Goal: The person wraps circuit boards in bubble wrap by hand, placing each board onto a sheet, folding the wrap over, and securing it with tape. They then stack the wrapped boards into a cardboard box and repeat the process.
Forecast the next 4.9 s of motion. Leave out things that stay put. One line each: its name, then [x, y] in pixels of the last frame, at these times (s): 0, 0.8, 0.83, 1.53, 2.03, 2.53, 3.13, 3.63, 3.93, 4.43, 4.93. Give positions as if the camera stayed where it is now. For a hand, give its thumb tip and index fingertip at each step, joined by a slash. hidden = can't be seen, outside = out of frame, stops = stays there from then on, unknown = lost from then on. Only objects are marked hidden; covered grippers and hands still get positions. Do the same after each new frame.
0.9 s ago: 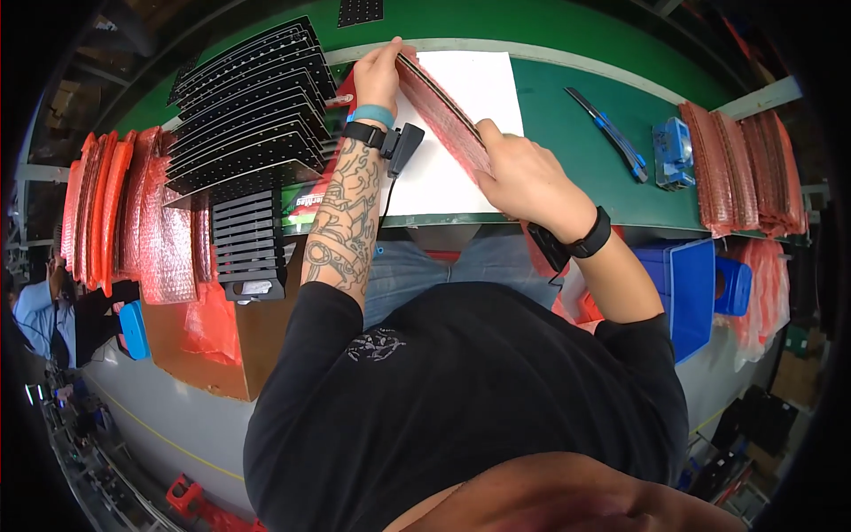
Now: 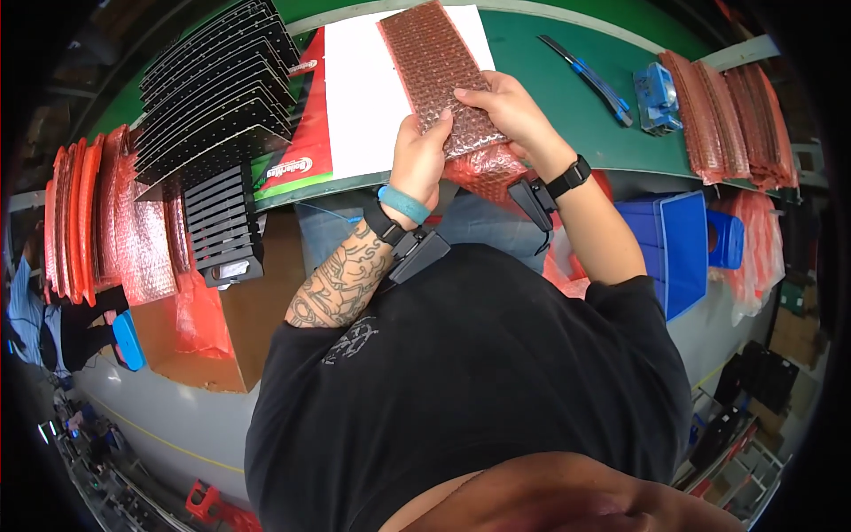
red bubble-wrap bundle of boards: [437, 77] [439, 80] [439, 80] [428, 76] [418, 54] [430, 67] [418, 73] [404, 81] [398, 87] [397, 88] [427, 104]
black circuit board with white dots: outside outside outside outside outside outside outside [428, 56] [413, 60] [410, 61] [423, 71]
left hand: [446, 109]/[457, 105] [455, 141]/[464, 134] [456, 144]/[465, 136] [451, 145]/[464, 125] [436, 124]/[452, 123] [430, 133]/[436, 156] [420, 146]/[425, 164] [405, 127]/[441, 136] [403, 130]/[438, 133] [411, 130]/[441, 135] [435, 133]/[447, 141]
right hand: [458, 90]/[452, 88] [466, 159]/[469, 106] [467, 157]/[470, 104] [461, 137]/[446, 91] [452, 133]/[441, 107] outside outside [460, 82]/[472, 55] [451, 91]/[465, 59] [449, 94]/[463, 63] [421, 16]/outside

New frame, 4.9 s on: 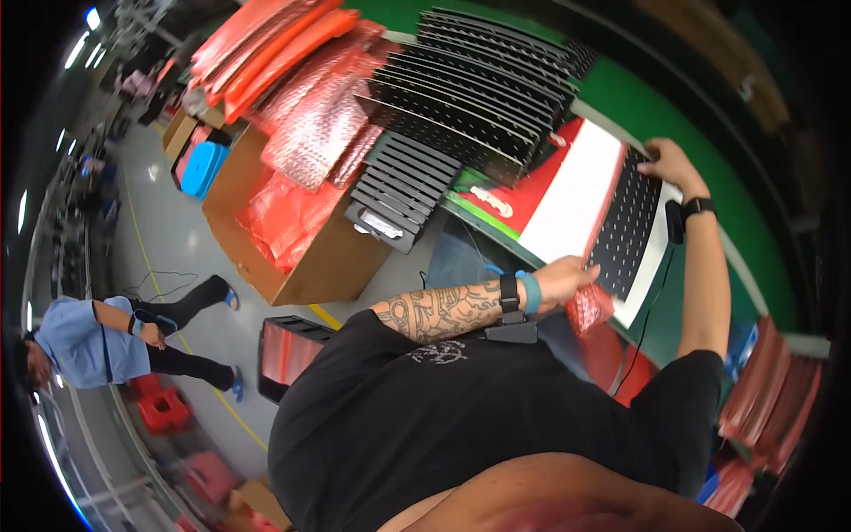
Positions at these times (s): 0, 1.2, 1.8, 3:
red bubble-wrap bundle of boards: [602, 237] [728, 273] [647, 214] [634, 221]
left hand: [597, 267]/[598, 277] [698, 242]/[714, 241] [611, 237]/[634, 243] [608, 256]/[618, 261]
right hand: [642, 166]/[645, 141] [777, 353]/[802, 336] [612, 259]/[630, 244] [633, 269]/[635, 269]

